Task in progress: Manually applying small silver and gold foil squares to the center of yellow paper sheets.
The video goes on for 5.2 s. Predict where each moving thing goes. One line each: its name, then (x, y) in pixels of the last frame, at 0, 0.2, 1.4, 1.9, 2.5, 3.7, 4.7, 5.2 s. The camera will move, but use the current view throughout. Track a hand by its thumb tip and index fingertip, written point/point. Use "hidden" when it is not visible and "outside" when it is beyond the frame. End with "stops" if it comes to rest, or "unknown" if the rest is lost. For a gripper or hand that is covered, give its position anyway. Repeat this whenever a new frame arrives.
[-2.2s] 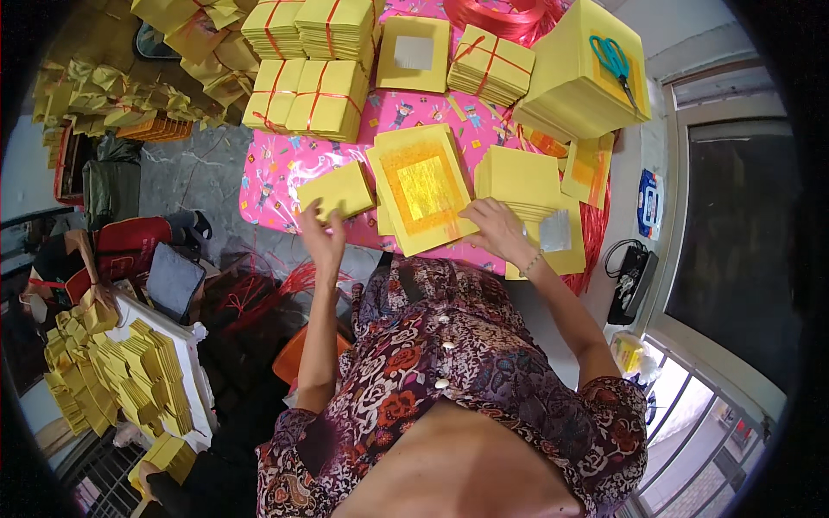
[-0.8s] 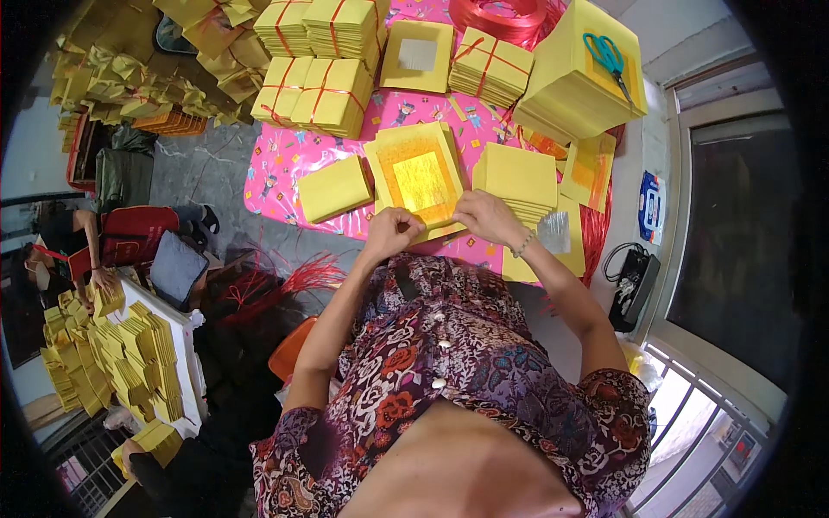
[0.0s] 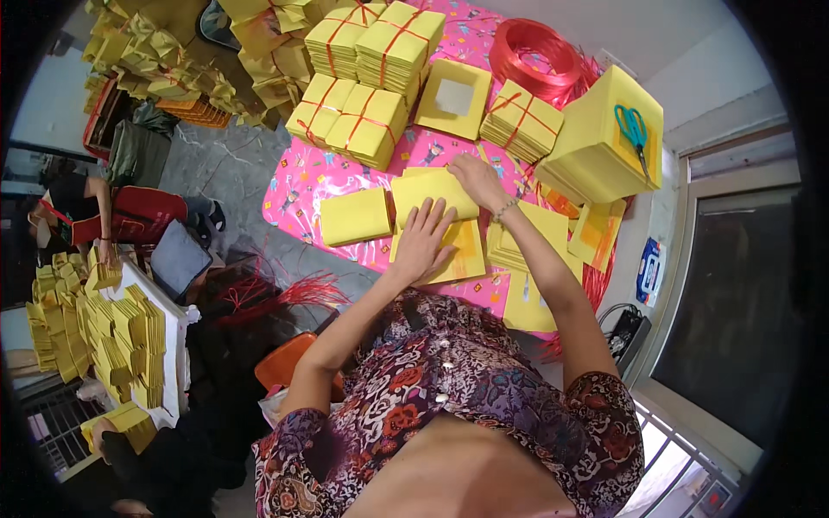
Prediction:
yellow paper sheet with gold foil square: (435, 197) (436, 198) (432, 199) (433, 199) (436, 198) (360, 175) (355, 215) (349, 205)
left hand: (451, 247)/(452, 209) (453, 247)/(451, 208) (457, 255)/(447, 210) (446, 255)/(438, 209) (443, 237)/(440, 207) (333, 187)/(336, 182) (359, 245)/(366, 224) (348, 230)/(360, 208)
right hand: (451, 169)/(455, 167) (449, 171)/(454, 168) (449, 195)/(453, 189) (453, 218)/(458, 214) (469, 466)/(496, 450) (566, 507)/(560, 506) outside/(568, 501) outside/(575, 491)

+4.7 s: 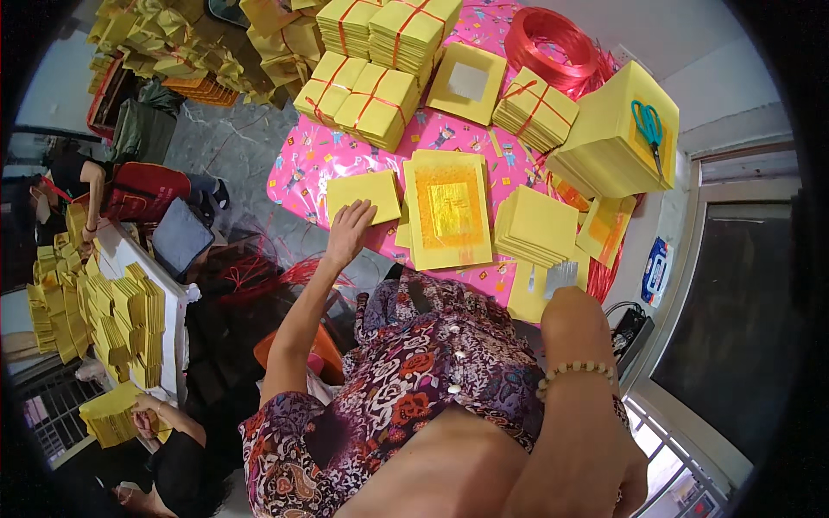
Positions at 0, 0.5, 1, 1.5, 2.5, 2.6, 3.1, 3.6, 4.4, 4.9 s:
yellow paper sheet with gold foil square: (449, 210) (449, 210) (449, 210) (449, 210) (469, 216) (469, 216) (473, 217) (475, 217) (459, 186) (444, 163)
left hand: (364, 226)/(372, 205) (354, 210)/(366, 188) (366, 226)/(372, 199) (370, 218)/(370, 193) (443, 262)/(439, 258) (443, 260)/(438, 257) (447, 262)/(439, 253) (444, 269)/(441, 250) (446, 245)/(452, 222) (459, 231)/(458, 191)
right hand: outside/(569, 504) outside/(576, 494) (473, 325)/(489, 320) (478, 265)/(475, 247) (475, 254)/(481, 252) (475, 253)/(482, 251) (475, 249)/(483, 249) (474, 255)/(481, 252) (477, 205)/(482, 200) (462, 165)/(462, 156)

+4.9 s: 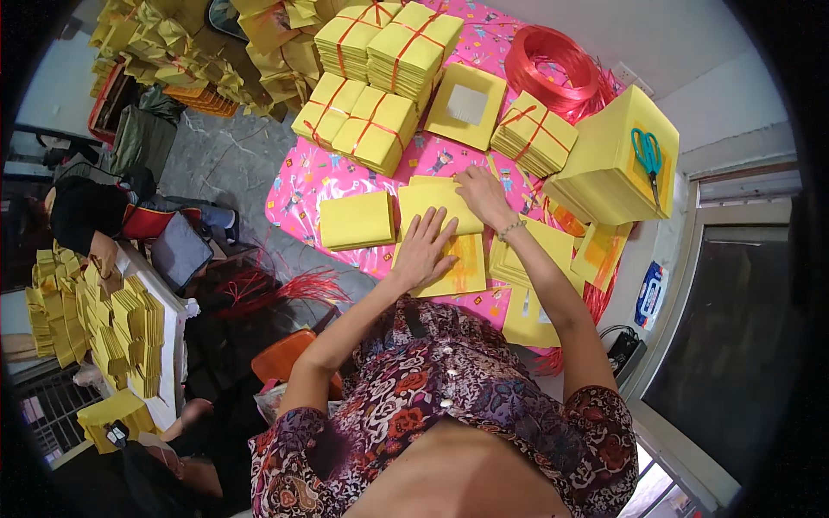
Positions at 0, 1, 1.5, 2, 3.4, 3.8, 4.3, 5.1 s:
yellow paper sheet with gold foil square: (440, 207) (439, 209) (440, 209) (441, 207) (426, 193) (353, 211) (358, 215) (362, 217)
yellow paper sheet with orange patch and gold strips: (461, 264) (461, 264) (461, 264) (461, 264) (461, 264) (461, 264) (461, 264) (449, 246)
left hand: (455, 258)/(455, 219) (455, 260)/(452, 219) (457, 265)/(451, 217) (447, 265)/(445, 218) (402, 210)/(391, 196) (334, 231)/(325, 218) (341, 236)/(320, 224) (423, 279)/(423, 265)
right hand: (459, 191)/(460, 182) (448, 196)/(444, 185) (456, 235)/(461, 228) (455, 232)/(462, 228) (457, 220)/(456, 208) (467, 260)/(464, 248) (465, 285)/(466, 262) (469, 288)/(475, 284)

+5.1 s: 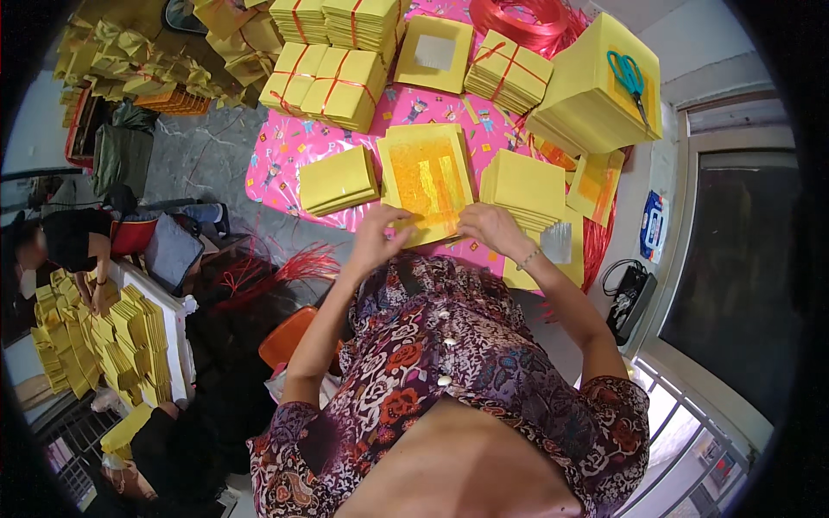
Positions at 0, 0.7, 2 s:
left hand: (411, 230)/(409, 215) (360, 246)/(358, 246) (467, 270)/(475, 254)
right hand: (461, 234)/(467, 229) (462, 235)/(465, 229) (614, 322)/(616, 318)

